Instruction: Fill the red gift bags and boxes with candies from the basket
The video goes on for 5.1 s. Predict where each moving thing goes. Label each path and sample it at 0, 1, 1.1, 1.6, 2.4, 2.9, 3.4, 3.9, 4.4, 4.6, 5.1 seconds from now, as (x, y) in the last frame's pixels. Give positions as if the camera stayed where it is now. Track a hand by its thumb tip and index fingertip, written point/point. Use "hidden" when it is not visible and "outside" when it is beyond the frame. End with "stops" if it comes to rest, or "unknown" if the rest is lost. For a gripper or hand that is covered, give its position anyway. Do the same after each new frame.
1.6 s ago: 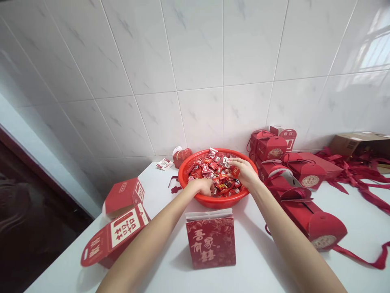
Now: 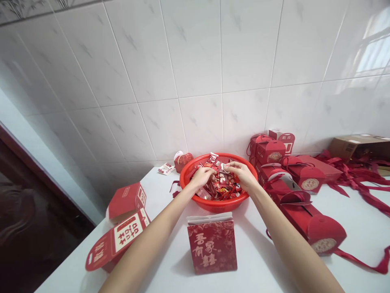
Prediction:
red floral gift bag: (213, 244) (213, 244) (213, 244) (213, 244) (213, 244) (213, 244) (213, 244) (213, 237) (211, 236) (214, 237) (215, 238)
handful of candies with dark red packet: (225, 168) (234, 162) (233, 162) (233, 162) (224, 162) (218, 162) (222, 168) (224, 206) (221, 205) (220, 204) (208, 191)
right hand: (223, 168)/(226, 167) (231, 160)/(234, 161) (231, 160)/(234, 161) (230, 160)/(233, 161) (224, 161)/(223, 162) (218, 160)/(217, 161) (215, 168)/(213, 168) (205, 195)/(205, 198) (205, 196)/(202, 198) (205, 195)/(201, 198) (200, 179)/(197, 178)

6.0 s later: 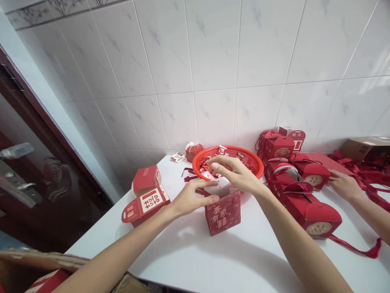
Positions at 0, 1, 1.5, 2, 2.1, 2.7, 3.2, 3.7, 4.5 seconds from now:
red floral gift bag: (223, 211) (237, 199) (341, 172) (323, 184) (324, 184) stops
red gift box with white interior: (148, 208) (148, 208) (148, 208) (148, 208) (151, 210) (199, 225) (212, 220) (220, 220) (218, 225)
left hand: (220, 199)/(221, 183) (209, 187)/(216, 175) (192, 169)/(195, 166) unknown
right hand: (212, 165)/(206, 170) (251, 175)/(251, 178) (370, 153)/(371, 154) (337, 174)/(351, 173) (339, 170)/(352, 169) (213, 220)/(211, 205) (227, 202)/(227, 209) (232, 195)/(235, 205) (230, 205)/(242, 213)

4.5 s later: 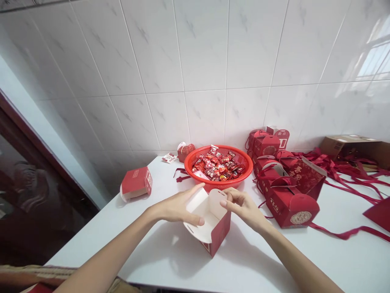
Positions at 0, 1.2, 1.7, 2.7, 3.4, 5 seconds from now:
red gift box with white interior: (209, 221) (210, 216) (212, 214) (211, 207) (213, 211) (213, 212)
left hand: (205, 224)/(208, 185) (195, 190)/(198, 187) (204, 198)/(201, 188) (196, 205)/(194, 198) (201, 195)/(199, 193) unknown
right hand: (221, 202)/(233, 208) (230, 223)/(219, 192) (230, 222)/(221, 190) (232, 227)/(224, 192) (231, 223)/(223, 190) (236, 192)/(229, 178)

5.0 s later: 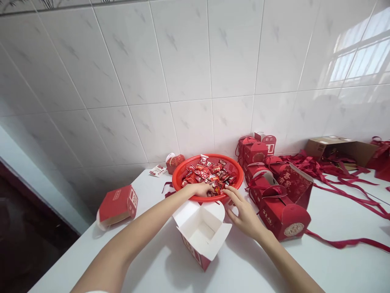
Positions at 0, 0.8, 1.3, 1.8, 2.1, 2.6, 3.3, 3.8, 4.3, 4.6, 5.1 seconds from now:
right hand: (228, 207)/(221, 191) (230, 208)/(219, 191) (230, 208)/(219, 191) (231, 208)/(220, 191) (231, 208)/(220, 191) (231, 209)/(220, 192) (230, 209)/(221, 192) (230, 208)/(221, 191) (230, 208)/(220, 191) (231, 208)/(220, 191) (221, 180)/(217, 179)

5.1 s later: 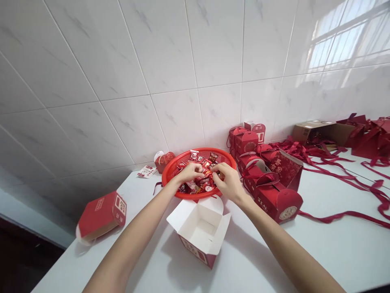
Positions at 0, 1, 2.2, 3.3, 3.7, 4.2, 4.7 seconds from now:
handful of red wrapped candies: (208, 172) (216, 162) stops
left hand: (206, 177)/(197, 173) (205, 186)/(209, 179) (208, 176)/(213, 173) (213, 187)/(220, 182) (209, 174)/(214, 172) (205, 164)/(210, 160) (207, 155)/(206, 160)
right hand: (215, 174)/(210, 174) (217, 155)/(218, 158) (217, 152)/(219, 156) (218, 153)/(221, 155) (218, 153)/(221, 155) (217, 157)/(219, 154) (215, 155)/(218, 154)

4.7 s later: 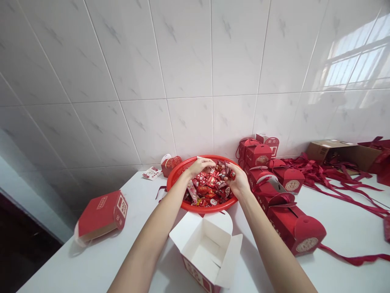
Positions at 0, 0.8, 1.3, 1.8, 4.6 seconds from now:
left hand: (217, 164)/(215, 169) (215, 178)/(215, 175) (196, 211)/(202, 196) (214, 183)/(211, 183) (207, 188)/(206, 191)

